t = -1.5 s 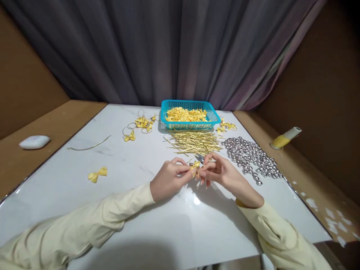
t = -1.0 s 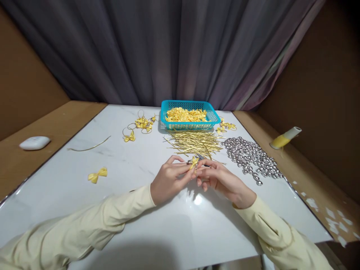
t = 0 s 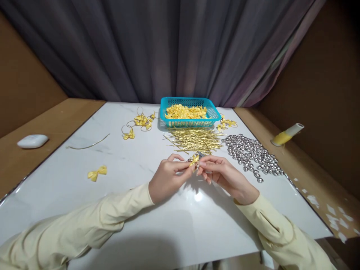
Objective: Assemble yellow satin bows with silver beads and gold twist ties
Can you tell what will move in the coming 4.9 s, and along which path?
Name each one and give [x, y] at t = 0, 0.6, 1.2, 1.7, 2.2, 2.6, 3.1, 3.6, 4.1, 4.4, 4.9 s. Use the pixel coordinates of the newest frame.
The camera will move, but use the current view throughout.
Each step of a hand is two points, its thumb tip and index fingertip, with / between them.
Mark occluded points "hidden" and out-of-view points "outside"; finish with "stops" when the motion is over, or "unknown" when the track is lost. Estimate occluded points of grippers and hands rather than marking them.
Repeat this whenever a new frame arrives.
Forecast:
yellow satin bow with silver bead and gold tie: [194, 160] [194, 161] [193, 165] [193, 169] [194, 167] [194, 170] [193, 168] [193, 171] [193, 171] [193, 171] [194, 175]
left hand: [195, 166]/[196, 177] [193, 166]/[196, 173] [194, 170]/[190, 183] [194, 174]/[188, 187] [194, 172]/[189, 185] [194, 175]/[189, 187] [193, 173]/[188, 186] [193, 176]/[188, 188] [193, 175]/[186, 188] [194, 175]/[185, 188] [194, 180]/[186, 193]
right hand: [201, 165]/[199, 167] [202, 164]/[201, 168] [200, 169]/[202, 172] [201, 171]/[200, 172] [202, 172]/[202, 173] [201, 172]/[200, 173] [198, 181]/[200, 182] [201, 178]/[202, 176] [200, 176]/[198, 174] stops

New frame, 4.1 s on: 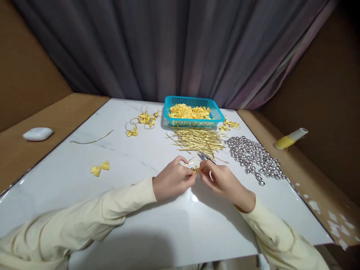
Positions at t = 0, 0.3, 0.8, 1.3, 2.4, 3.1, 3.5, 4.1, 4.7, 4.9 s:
yellow satin bow with silver bead and gold tie: [196, 170] [196, 170] [196, 174] [197, 166] [197, 177] [198, 180] [198, 182] [199, 181] [199, 170] [199, 168]
left hand: [196, 174]/[188, 187] [196, 174]/[187, 186] [197, 179]/[188, 191] [196, 170]/[190, 183] [197, 179]/[185, 190] [199, 183]/[187, 195] [200, 186]/[189, 197] [200, 185]/[187, 195] [198, 174]/[194, 185] [198, 173]/[195, 184]
right hand: [202, 175]/[200, 174] [203, 172]/[200, 172] [201, 173]/[200, 175] [207, 179]/[205, 184] [206, 176]/[200, 179] [204, 177]/[201, 180] [204, 177]/[200, 182] [203, 178]/[202, 182] [205, 178]/[203, 182] [203, 178]/[204, 184]

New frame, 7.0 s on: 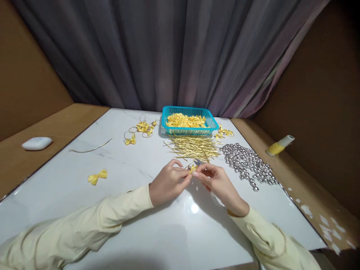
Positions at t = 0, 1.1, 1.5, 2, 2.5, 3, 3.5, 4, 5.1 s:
yellow satin bow with silver bead and gold tie: [193, 170] [193, 163] [195, 163] [198, 163] [197, 166] [199, 165] [201, 162] [202, 159] [199, 157]
left hand: [191, 174]/[189, 186] [191, 169]/[192, 180] [192, 171]/[198, 175] [194, 172]/[202, 173] [194, 163]/[195, 179] [198, 168]/[201, 175] [202, 166]/[207, 171] [202, 165]/[205, 170] [203, 157]/[198, 162]
right hand: [192, 173]/[196, 176] [193, 174]/[198, 181] [196, 174]/[194, 179] [196, 175]/[196, 183] [198, 175]/[200, 186] [198, 174]/[198, 184] [199, 174]/[194, 179] [200, 172]/[202, 183] [198, 173]/[201, 180]

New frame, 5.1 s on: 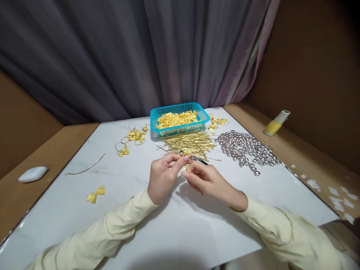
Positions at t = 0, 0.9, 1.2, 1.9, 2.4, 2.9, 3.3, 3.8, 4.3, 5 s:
yellow satin bow with silver bead and gold tie: [186, 157] [188, 163] [189, 162] [194, 171] [198, 176] [189, 160] [189, 161] [189, 161] [189, 160] [192, 175]
left hand: [190, 157]/[186, 163] [192, 160]/[192, 164] [194, 161]/[194, 165] [201, 172]/[199, 179] [205, 178]/[202, 187] [192, 160]/[194, 166] [196, 165]/[194, 172] [197, 164]/[194, 173] [196, 164]/[195, 170] [200, 175]/[200, 184]
right hand: [186, 175]/[192, 181] [188, 178]/[189, 184] [189, 177]/[190, 181] [201, 165]/[198, 165] [197, 167]/[203, 173] [190, 177]/[201, 181] [190, 176]/[190, 183] [191, 174]/[191, 184] [191, 175]/[194, 186] [198, 169]/[195, 170]

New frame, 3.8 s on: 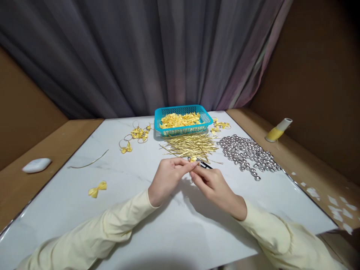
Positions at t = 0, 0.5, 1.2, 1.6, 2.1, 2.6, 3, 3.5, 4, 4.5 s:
yellow satin bow with silver bead and gold tie: [193, 160] [193, 160] [195, 174] [197, 171] [199, 170] [196, 173] [198, 176] [200, 176] [198, 171] [195, 172]
left hand: [201, 164]/[197, 173] [200, 164]/[198, 170] [203, 175]/[203, 184] [199, 174]/[199, 180] [198, 176]/[202, 182] [196, 176]/[197, 185] [200, 180]/[196, 188] [205, 174]/[206, 183] [196, 171]/[200, 178] [195, 175]/[195, 186]
right hand: [194, 174]/[194, 184] [194, 174]/[196, 185] [201, 168]/[198, 169] [206, 168]/[204, 172] [213, 177]/[201, 175] [209, 172]/[200, 175] [202, 173]/[202, 177] [204, 171]/[207, 168] [202, 171]/[203, 170] [200, 173]/[199, 179]

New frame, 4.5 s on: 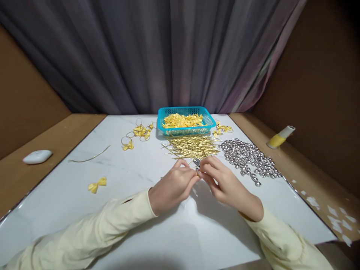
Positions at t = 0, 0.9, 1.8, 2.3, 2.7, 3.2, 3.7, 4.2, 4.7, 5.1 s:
yellow satin bow with silver bead and gold tie: [198, 173] [195, 177] [195, 167] [195, 166] [198, 168] [198, 174] [197, 173] [195, 163] stops
left hand: [199, 177]/[197, 187] [200, 178]/[200, 186] [199, 167]/[200, 173] [200, 167]/[200, 174] [201, 172]/[198, 179] [203, 176]/[202, 184] [201, 173]/[202, 181] [199, 165]/[198, 174] stops
right hand: [203, 175]/[202, 180] [201, 176]/[203, 183] [190, 183]/[200, 186] [194, 176]/[199, 182] [197, 176]/[202, 180] [204, 171]/[203, 174] [208, 170]/[200, 164] [196, 180]/[197, 184] [196, 175]/[196, 187] [197, 176]/[196, 187]

